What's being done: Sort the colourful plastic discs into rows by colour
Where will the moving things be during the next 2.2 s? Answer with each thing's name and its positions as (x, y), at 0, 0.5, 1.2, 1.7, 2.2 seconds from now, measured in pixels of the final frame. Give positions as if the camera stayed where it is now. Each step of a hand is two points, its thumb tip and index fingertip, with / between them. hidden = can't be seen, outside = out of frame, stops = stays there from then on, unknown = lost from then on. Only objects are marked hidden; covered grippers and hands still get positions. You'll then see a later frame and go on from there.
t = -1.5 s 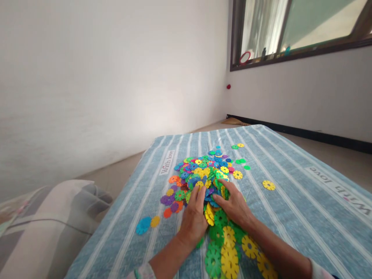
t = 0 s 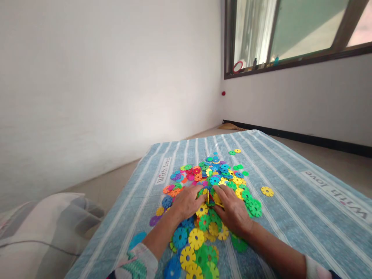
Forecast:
left hand: (204, 195)/(204, 189) (202, 246)/(199, 218) (208, 257)/(206, 234) (206, 257)/(205, 235) (201, 252)/(203, 231)
right hand: (217, 205)/(212, 188) (205, 176)/(208, 167) (212, 182)/(205, 184) (195, 194)/(191, 195) (201, 194)/(196, 191)

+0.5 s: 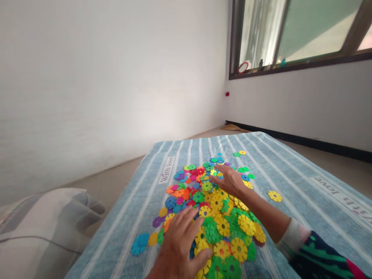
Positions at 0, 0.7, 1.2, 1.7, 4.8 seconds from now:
left hand: (208, 251)/(205, 221) (213, 262)/(211, 237) (211, 263)/(210, 239) (206, 256)/(208, 235) unknown
right hand: (210, 177)/(213, 168) (217, 183)/(210, 185) (199, 195)/(195, 196) (206, 196)/(201, 192) (234, 197)/(226, 199)

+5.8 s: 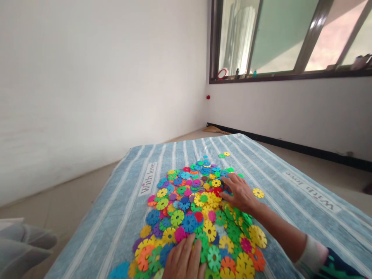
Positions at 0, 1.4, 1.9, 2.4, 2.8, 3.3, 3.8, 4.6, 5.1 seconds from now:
pile of colourful plastic discs: (196, 219) (190, 202) (189, 197) (189, 203) (191, 205) (187, 219) (190, 227) (187, 231) (191, 233)
right hand: (221, 194)/(220, 181) (210, 187)/(211, 181) (212, 153)/(214, 154) (199, 197)/(197, 192) (208, 164)/(211, 163) (202, 201)/(199, 198) (219, 200)/(216, 196) (196, 192)/(198, 200) (198, 200)/(198, 200)

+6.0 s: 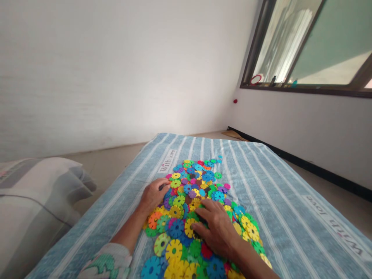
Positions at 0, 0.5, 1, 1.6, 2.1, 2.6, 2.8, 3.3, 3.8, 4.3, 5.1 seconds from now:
pile of colourful plastic discs: (193, 219) (193, 219) (198, 220) (200, 226) (202, 225) (206, 220) stops
small stack of yellow plastic discs: hidden hidden hidden hidden hidden (240, 202) (243, 200) (243, 205) (243, 205) (243, 205) (229, 204)
right hand: (194, 225)/(195, 218) (220, 263)/(226, 227) outside/(194, 254) (225, 221)/(221, 215) (230, 196)/(227, 192) (242, 195)/(237, 192) (246, 195)/(241, 192) (248, 197)/(244, 194) (235, 203)/(235, 199) (236, 204)/(234, 204) (224, 203)/(222, 201)

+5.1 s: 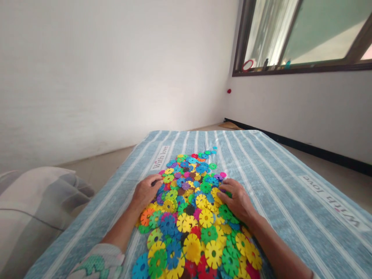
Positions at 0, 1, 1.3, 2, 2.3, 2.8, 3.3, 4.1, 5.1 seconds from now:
small stack of yellow plastic discs: (223, 194) (223, 195) (225, 196) (256, 190) (254, 190) (254, 190) (253, 190) (252, 187) (256, 190)
right hand: (218, 193)/(216, 192) (217, 201)/(217, 190) (219, 199)/(219, 195) (252, 186)/(253, 190) (260, 183)/(261, 179) (256, 198)/(252, 181) (256, 194)/(256, 180) (255, 192)/(249, 182) (264, 198)/(251, 183)

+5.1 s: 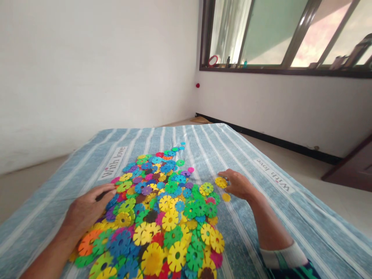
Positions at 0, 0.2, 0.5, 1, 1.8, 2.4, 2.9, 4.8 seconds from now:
small stack of yellow plastic discs: (221, 182) (221, 182) (220, 182) (220, 184) (223, 184) (223, 184) (221, 184) (206, 143)
right hand: (228, 189)/(217, 176) (227, 188)/(214, 177) (226, 186)/(217, 184) (222, 187)/(214, 183) (221, 248)/(217, 228) (225, 194)/(227, 184) (224, 190)/(220, 184) (207, 146)/(206, 144)

